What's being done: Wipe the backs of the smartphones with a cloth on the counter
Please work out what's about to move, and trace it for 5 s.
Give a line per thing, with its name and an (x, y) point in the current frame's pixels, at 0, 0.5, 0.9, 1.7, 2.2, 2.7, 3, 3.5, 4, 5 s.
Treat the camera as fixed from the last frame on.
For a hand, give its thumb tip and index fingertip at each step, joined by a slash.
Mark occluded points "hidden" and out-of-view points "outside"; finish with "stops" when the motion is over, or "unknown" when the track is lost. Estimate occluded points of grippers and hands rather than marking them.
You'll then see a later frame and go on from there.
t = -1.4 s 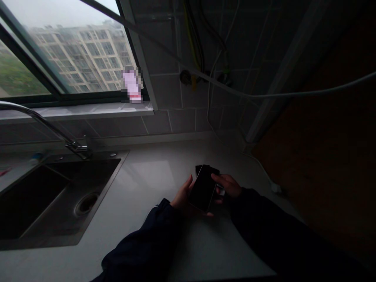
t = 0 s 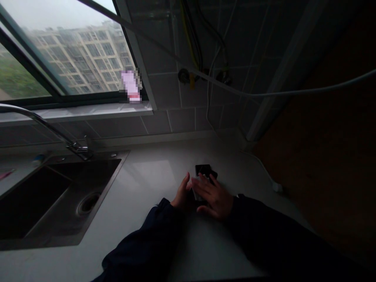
small whitish cloth: (198, 189) (197, 194) (198, 195) (205, 180) (204, 182) (202, 184) (201, 186) (196, 198) (209, 177) (195, 200)
right hand: (197, 210)/(192, 183) (195, 214)/(190, 186) (196, 213)/(190, 187) (200, 198)/(196, 178) (200, 199)/(196, 179) (199, 200)/(195, 180) (200, 203)/(193, 183) (195, 227)/(187, 194) (208, 189)/(200, 177) (196, 222)/(187, 197)

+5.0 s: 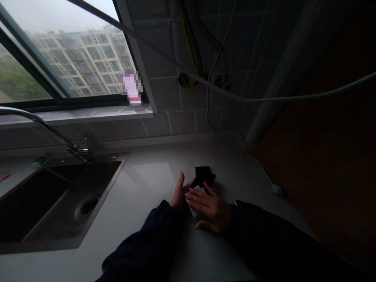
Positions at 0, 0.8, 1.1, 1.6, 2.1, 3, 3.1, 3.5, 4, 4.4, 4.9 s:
small whitish cloth: (195, 201) (208, 180) (197, 203) (197, 203) (197, 196) (207, 182) (202, 190) (204, 183) (199, 191) (205, 183) (194, 200)
right hand: (196, 224)/(187, 198) (203, 191)/(198, 179) (199, 229)/(188, 202) (197, 229)/(187, 201) (198, 219)/(189, 195) (203, 196)/(198, 181) (200, 208)/(194, 188) (200, 202)/(196, 182) (197, 214)/(192, 187) (201, 199)/(196, 179) (197, 232)/(187, 201)

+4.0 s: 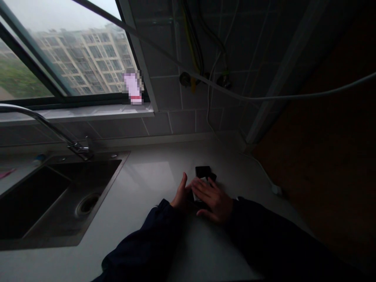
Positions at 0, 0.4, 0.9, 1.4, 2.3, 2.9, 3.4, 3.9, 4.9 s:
small whitish cloth: (199, 190) (204, 183) (194, 200) (196, 192) (207, 177) (207, 178) (205, 177) (205, 179) (212, 176)
left hand: (186, 173)/(204, 176) (186, 173)/(206, 174) (184, 173)/(203, 178) (185, 173)/(205, 178) (186, 173)/(207, 175) (186, 172)/(207, 175) (185, 172)/(207, 175) (192, 177)/(209, 180) (204, 198)/(209, 173)
right hand: (196, 214)/(191, 187) (201, 199)/(196, 179) (197, 232)/(186, 201) (195, 216)/(191, 188) (204, 192)/(200, 175) (203, 193)/(199, 176) (204, 192)/(198, 177) (204, 192)/(200, 176) (211, 184)/(204, 172)

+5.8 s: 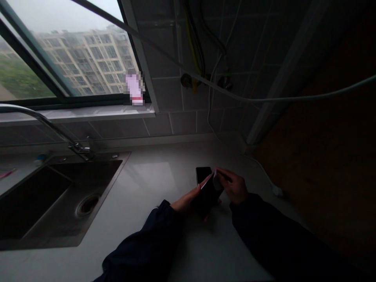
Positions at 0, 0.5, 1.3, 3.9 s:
pink-backed smartphone: (207, 194) (200, 187) (201, 187) (200, 182)
small whitish cloth: (218, 180) (218, 179) (219, 177) (201, 185)
left hand: (200, 184)/(212, 175) (194, 177)/(205, 169) (194, 178)/(205, 170) (195, 179)/(200, 175)
right hand: (217, 175)/(213, 170) (218, 173)/(216, 172) (218, 173)/(214, 169) (205, 213)/(199, 182)

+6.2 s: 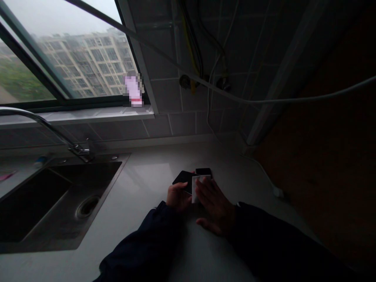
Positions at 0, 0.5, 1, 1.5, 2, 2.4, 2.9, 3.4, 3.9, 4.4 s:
pink-backed smartphone: (190, 185) (190, 183) (184, 183) (186, 183) (190, 184) (204, 176) (204, 178) (204, 178) (203, 184) (203, 181)
small whitish cloth: (199, 189) (204, 183) (200, 193) (201, 188) (201, 190) (215, 175) (217, 195) (216, 197) stops
left hand: (188, 183)/(195, 172) (190, 183)/(195, 174) (188, 180)/(196, 177) (188, 181)/(191, 177) (193, 187)/(197, 178) (201, 185)/(199, 175) (191, 177)/(194, 172) (146, 115)/(137, 100) (149, 111)/(140, 99) (151, 129)/(135, 116)
right hand: (198, 216)/(199, 186) (204, 203)/(200, 182) (204, 203)/(196, 189) (203, 204)/(195, 187) (205, 200)/(196, 187) (213, 179)/(209, 176) (212, 180)/(209, 182) stops

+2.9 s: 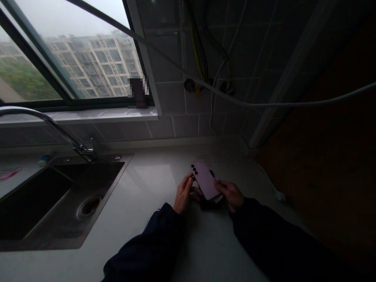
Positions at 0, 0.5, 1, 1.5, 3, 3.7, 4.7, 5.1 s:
pink-backed smartphone: (206, 180) (206, 181) (205, 186) (204, 183) (211, 194) (203, 188) (202, 187) (206, 192)
small whitish cloth: (218, 197) (217, 199) (216, 201) (216, 201) (214, 175) (203, 190) (199, 194) (205, 183)
left hand: (193, 179)/(196, 174) (149, 116)/(141, 101) (152, 112)/(144, 101) (154, 130)/(139, 118) (202, 181)/(213, 177) (194, 177)/(209, 177) (186, 174)/(210, 177) (192, 176)/(214, 181)
right hand: (213, 183)/(210, 185) (214, 183)/(209, 185) (213, 185)/(209, 190) (213, 185)/(209, 187) (209, 195)/(207, 175) (206, 205)/(199, 188) (202, 217)/(195, 194) (204, 211)/(199, 187)

